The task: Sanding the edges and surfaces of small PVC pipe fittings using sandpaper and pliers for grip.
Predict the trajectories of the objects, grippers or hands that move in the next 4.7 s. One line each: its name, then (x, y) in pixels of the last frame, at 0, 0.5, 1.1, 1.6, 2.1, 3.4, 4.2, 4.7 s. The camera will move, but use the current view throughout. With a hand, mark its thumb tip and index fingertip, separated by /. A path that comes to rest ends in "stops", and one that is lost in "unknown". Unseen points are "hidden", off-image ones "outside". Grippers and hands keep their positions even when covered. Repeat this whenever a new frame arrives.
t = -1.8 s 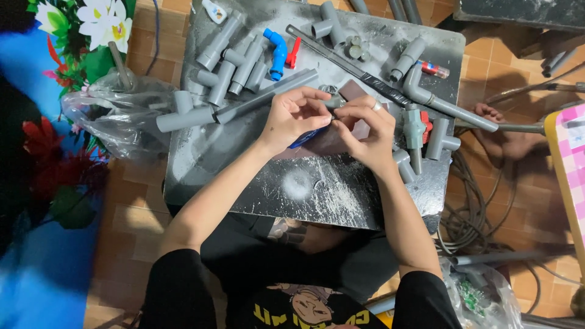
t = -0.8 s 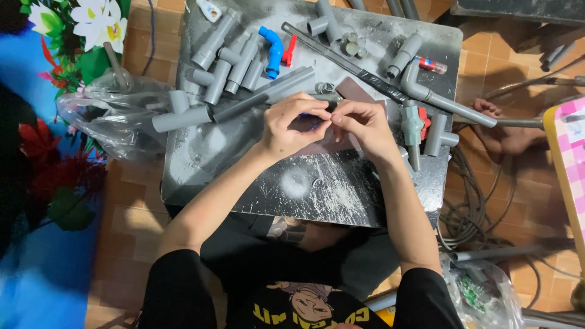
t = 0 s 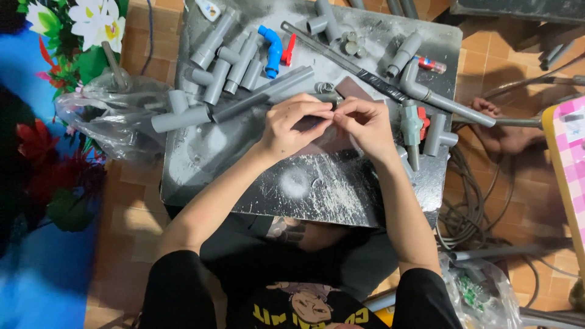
left hand: (330, 111)/(334, 102) (332, 111)/(336, 104) (332, 112)/(336, 101) (326, 103)/(333, 93) (331, 116)/(331, 94) (330, 121)/(323, 100) (327, 110)/(318, 87) (331, 115)/(326, 91)
right hand: (333, 115)/(334, 117) (337, 117)/(338, 117) (341, 115)/(343, 118) (343, 115)/(344, 117) (341, 114)/(342, 115) (334, 114)/(337, 115) (341, 113)/(342, 112) (334, 111)/(338, 102)

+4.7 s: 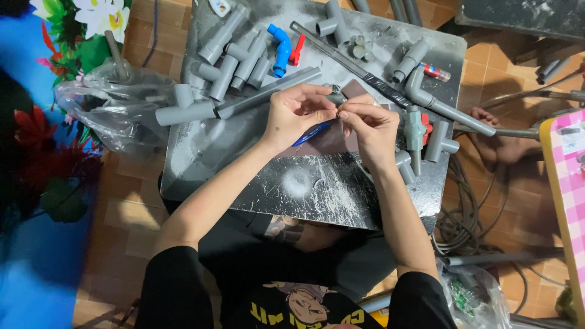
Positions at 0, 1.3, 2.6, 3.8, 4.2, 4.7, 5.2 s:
left hand: (337, 116)/(333, 92) (334, 112)/(332, 82) (332, 111)/(329, 89) (333, 109)/(335, 99) (332, 107)/(336, 106) (331, 104)/(333, 100) (327, 103)/(332, 104)

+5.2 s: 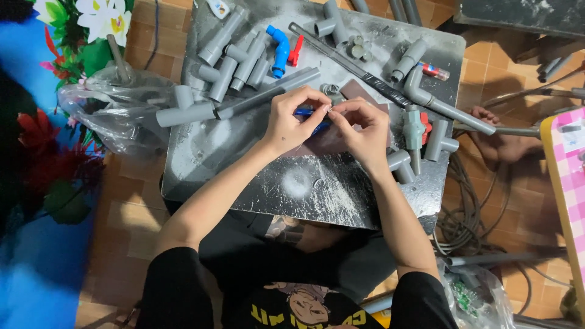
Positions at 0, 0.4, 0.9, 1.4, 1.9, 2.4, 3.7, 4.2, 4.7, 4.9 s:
blue-handled cutting pliers: (317, 122) (317, 122) (317, 122) (317, 122) (317, 122) (317, 122) (317, 122) (317, 122) (310, 131) (307, 136)
tiny metal ring piece: (329, 108) (329, 109) (334, 114) (335, 117) (337, 112) (334, 110) (338, 117) (322, 92) (317, 92) (316, 90)
left hand: (325, 102)/(330, 102) (328, 103)/(331, 102) (329, 110)/(337, 111) (330, 113)/(335, 122) (334, 107)/(336, 108) (332, 112)/(333, 102) (335, 120)/(335, 115) (322, 91)/(322, 91) (318, 92)/(317, 89) (315, 93)/(314, 90)
right hand: (331, 112)/(335, 109) (333, 113)/(334, 110) (334, 114)/(335, 119) (338, 117)/(336, 119) (334, 117)/(338, 113) (335, 111)/(336, 113) (337, 116)/(344, 117) (318, 133)/(326, 118) (310, 148)/(307, 128) (309, 153)/(311, 140)

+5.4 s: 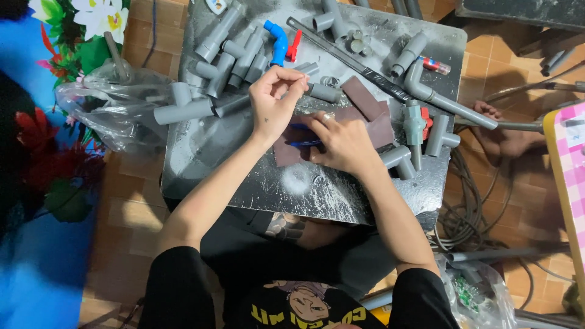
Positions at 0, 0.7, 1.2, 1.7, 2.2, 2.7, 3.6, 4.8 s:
blue-handled cutting pliers: (306, 135) (386, 89) (370, 71) (356, 95) (355, 105) (337, 110) stops
tiny metal ring piece: (307, 80) (313, 77) (309, 73) (314, 79) (317, 86) (323, 93) stops
left hand: (304, 79)/(302, 80) (312, 81)/(313, 77) (307, 77)/(308, 72) (312, 78)/(313, 75) (315, 89)/(310, 84) (321, 92)/(316, 91) stops
right hand: (314, 150)/(305, 121) (396, 90)/(408, 93) (372, 90)/(390, 97) (370, 100)/(357, 90) (342, 102)/(360, 104) (329, 109)/(322, 106) (328, 109)/(324, 108) (329, 109)/(330, 99)

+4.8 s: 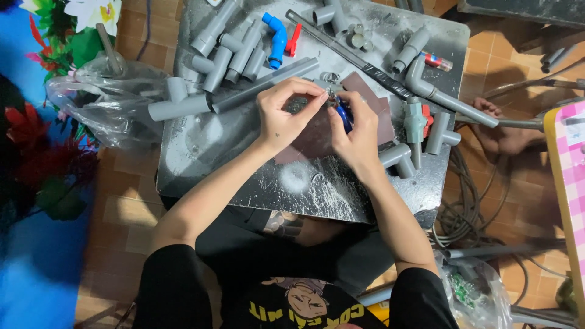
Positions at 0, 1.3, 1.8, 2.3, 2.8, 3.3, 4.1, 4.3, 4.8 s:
left hand: (324, 91)/(320, 93) (323, 91)/(321, 93) (323, 90)/(321, 89) (322, 88)/(318, 86) (325, 90)/(315, 82) (325, 89)/(312, 84) (322, 87)/(318, 86) (322, 89)/(320, 88) (321, 86)/(315, 84)

